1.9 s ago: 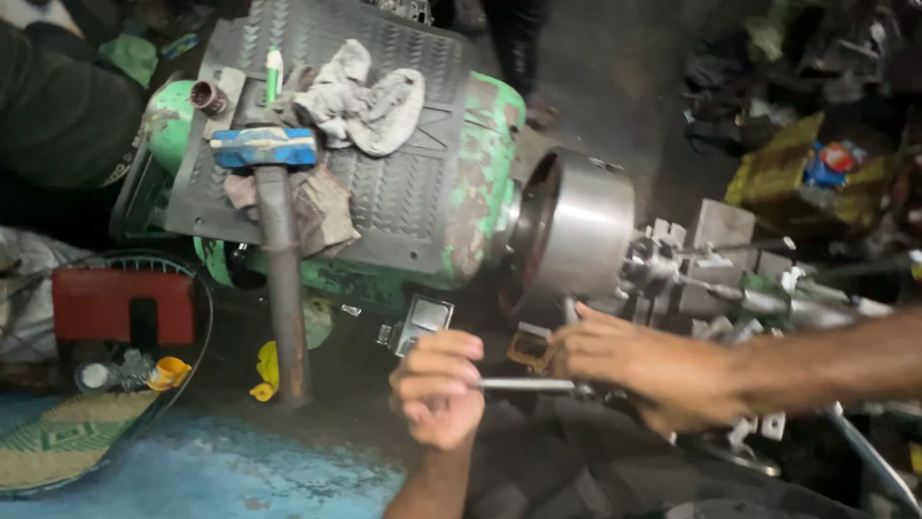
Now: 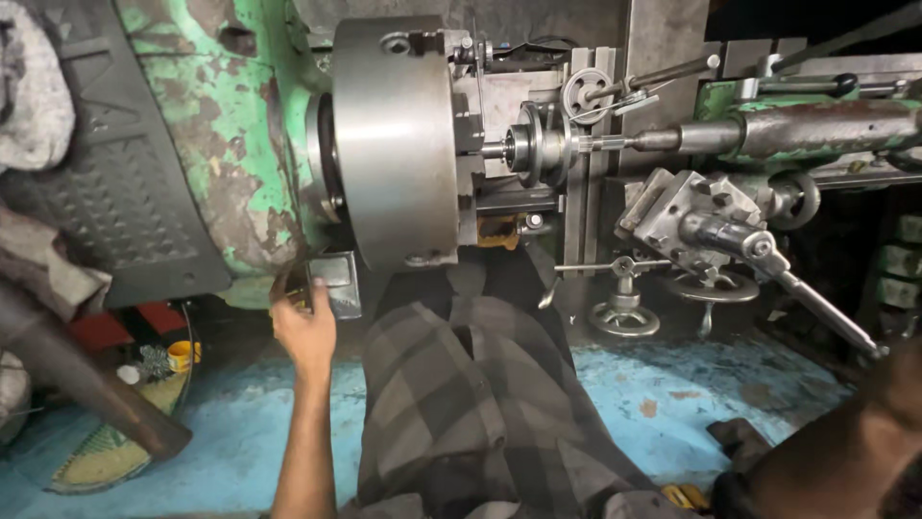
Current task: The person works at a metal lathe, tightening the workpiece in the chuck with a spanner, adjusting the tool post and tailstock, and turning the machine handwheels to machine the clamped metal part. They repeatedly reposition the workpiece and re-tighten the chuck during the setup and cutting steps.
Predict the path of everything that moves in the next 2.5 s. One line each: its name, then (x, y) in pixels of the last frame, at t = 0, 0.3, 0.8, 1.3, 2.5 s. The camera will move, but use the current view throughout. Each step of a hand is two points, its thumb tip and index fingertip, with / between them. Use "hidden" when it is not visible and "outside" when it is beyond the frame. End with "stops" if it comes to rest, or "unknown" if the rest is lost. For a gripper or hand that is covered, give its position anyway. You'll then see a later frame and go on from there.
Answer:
steel T-handle chuck key: hidden (858, 252) (837, 199) (830, 192) (797, 198)
left hand: (324, 285)/(294, 275) (334, 289)/(296, 270) (335, 289)/(298, 272) (336, 288)/(296, 270) (455, 242)/(453, 235)

